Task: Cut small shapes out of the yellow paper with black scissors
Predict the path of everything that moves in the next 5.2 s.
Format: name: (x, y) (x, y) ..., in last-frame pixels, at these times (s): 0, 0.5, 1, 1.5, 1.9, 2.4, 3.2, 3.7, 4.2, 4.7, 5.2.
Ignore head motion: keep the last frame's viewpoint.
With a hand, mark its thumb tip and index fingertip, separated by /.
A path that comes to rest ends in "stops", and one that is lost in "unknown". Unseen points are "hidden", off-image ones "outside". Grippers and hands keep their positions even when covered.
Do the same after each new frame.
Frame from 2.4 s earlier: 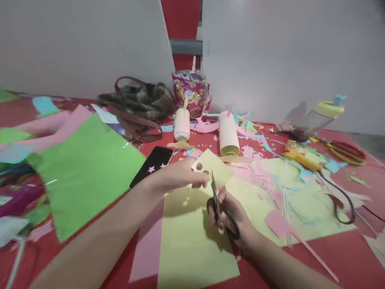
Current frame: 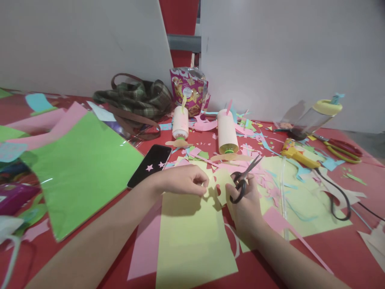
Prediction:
black scissors: (242, 179) (233, 190) (231, 188) (233, 185) (236, 185) (233, 187) (234, 186) (237, 186) (224, 198) stops
tiny yellow paper cutout: (206, 192) (216, 193) (217, 201) (215, 168) (221, 181) (222, 189) (223, 185) (224, 186) (215, 166) (219, 169) (219, 168)
left hand: (205, 194)/(197, 195) (210, 200)/(206, 204) (217, 205)/(210, 209) (216, 165)/(210, 174) (220, 181)/(215, 189) (221, 189)/(213, 197) (222, 187)/(219, 193) (224, 184)/(218, 194) (215, 165)/(210, 174) (220, 171)/(214, 182) (221, 172)/(215, 182)
right hand: (229, 186)/(239, 181) (223, 192)/(238, 188) (220, 194)/(233, 188) (225, 187)/(236, 185) (227, 188)/(237, 187) (223, 190)/(235, 186) (225, 187)/(234, 184) (227, 187)/(237, 184) (223, 206)/(225, 195) (223, 204)/(224, 195) (226, 201)/(226, 195)

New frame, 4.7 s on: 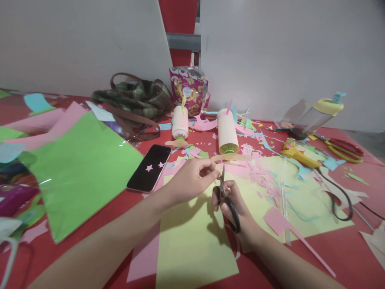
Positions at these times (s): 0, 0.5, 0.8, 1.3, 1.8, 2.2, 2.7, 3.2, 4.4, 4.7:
tiny yellow paper cutout: (219, 169) (220, 169) (220, 169) (221, 169) (221, 170) (221, 170) (218, 170) (213, 172) (217, 203) (216, 203)
left hand: (220, 171)/(214, 182) (221, 172)/(215, 182) (221, 173)/(214, 184) (223, 173)/(215, 185) (221, 173)/(214, 184) (221, 173)/(214, 183) (218, 173)/(212, 184) (215, 176)/(202, 182) (213, 206)/(209, 215) (211, 207)/(207, 216)
right hand: (223, 204)/(224, 196) (227, 202)/(226, 195) (227, 201)/(227, 196) (228, 201)/(227, 198) (227, 202)/(228, 198) (226, 203)/(227, 197) (223, 205)/(226, 200) (215, 209)/(222, 202) (217, 207)/(231, 194) (213, 210)/(228, 197)

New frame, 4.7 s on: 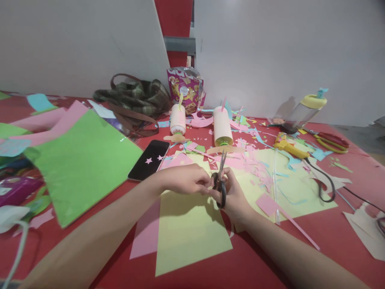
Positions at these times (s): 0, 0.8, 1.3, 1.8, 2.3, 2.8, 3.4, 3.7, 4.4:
black scissors: (220, 181) (231, 174) (223, 174) (218, 182) (221, 181) stops
tiny yellow paper cutout: (211, 187) (216, 179) (215, 161) stops
left hand: (206, 191)/(203, 199) (216, 183)/(210, 190) (215, 162)/(211, 173) (213, 161)/(212, 172) (215, 164)/(214, 176) stops
right hand: (208, 193)/(221, 181) (220, 181)/(230, 173) (219, 182)/(225, 176) (223, 199)/(217, 180) (226, 198)/(219, 179) (226, 197)/(219, 180) (228, 197)/(219, 180) (227, 197)/(218, 183) (226, 195)/(219, 183)

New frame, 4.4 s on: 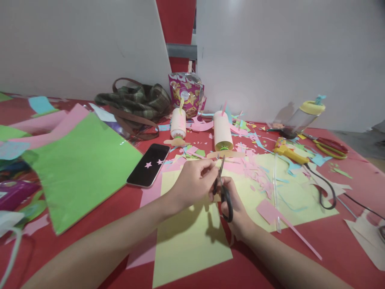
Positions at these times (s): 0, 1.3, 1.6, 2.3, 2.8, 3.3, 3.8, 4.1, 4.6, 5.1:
black scissors: (222, 189) (217, 192) (215, 194) (212, 195) (225, 185) (221, 188) (224, 185) (224, 185) (221, 186) (219, 190)
tiny yellow paper cutout: (218, 165) (212, 165) (208, 166) (202, 168) (213, 192) (211, 194) (210, 189) (212, 190) (212, 161) (214, 164)
left hand: (217, 170)/(213, 184) (210, 169)/(199, 177) (207, 171)/(197, 177) (202, 171)/(194, 180) (207, 196)/(202, 205) (205, 197)/(199, 204) (207, 188)/(205, 197) (210, 192)/(205, 201) (210, 162)/(207, 173) (212, 166)/(206, 176)
right hand: (227, 202)/(219, 190) (221, 207)/(217, 191) (217, 209)/(215, 193) (206, 205)/(215, 195) (214, 194)/(227, 184) (209, 196)/(222, 185) (211, 194)/(225, 184) (212, 195)/(225, 184) (219, 198)/(220, 186) (215, 196)/(216, 187)

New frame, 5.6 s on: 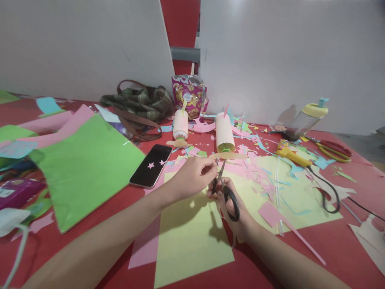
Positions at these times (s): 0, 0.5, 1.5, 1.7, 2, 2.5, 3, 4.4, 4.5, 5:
tiny yellow paper cutout: (218, 167) (218, 167) (220, 169) (220, 169) (220, 169) (220, 167) (218, 166) (215, 193) stops
left hand: (217, 168)/(213, 181) (217, 167)/(213, 181) (219, 171)/(216, 185) (219, 172)/(217, 184) (219, 171)/(218, 184) (220, 170)/(215, 183) (216, 168)/(210, 180) (209, 195)/(203, 202) (208, 197)/(203, 204) (210, 194)/(204, 201)
right hand: (230, 202)/(220, 189) (229, 201)/(220, 189) (229, 203)/(221, 190) (229, 204)/(222, 190) (228, 204)/(222, 189) (226, 205)/(222, 191) (225, 204)/(222, 192) (214, 197)/(228, 186) stops

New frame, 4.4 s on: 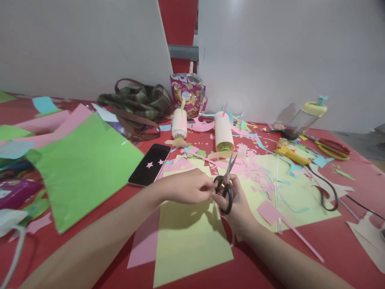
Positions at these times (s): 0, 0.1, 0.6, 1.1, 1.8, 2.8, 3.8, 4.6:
black scissors: (225, 185) (224, 187) (225, 186) (228, 186) (220, 189) (222, 189) (220, 190) (217, 193)
tiny yellow paper cutout: (214, 192) (213, 193) (214, 192) (216, 190) (216, 166) (218, 167) (216, 166) (210, 166)
left hand: (208, 194)/(202, 201) (207, 196)/(202, 203) (209, 193)/(203, 200) (210, 193)/(207, 202) (213, 169)/(210, 177) (218, 170)/(213, 180) (214, 168)/(211, 179) (208, 171)/(200, 178)
right hand: (213, 196)/(227, 185) (212, 197)/(226, 185) (214, 196)/(227, 185) (214, 195)/(227, 184) (226, 205)/(221, 185) (226, 197)/(223, 186) (221, 196)/(222, 187) (213, 200)/(220, 190)

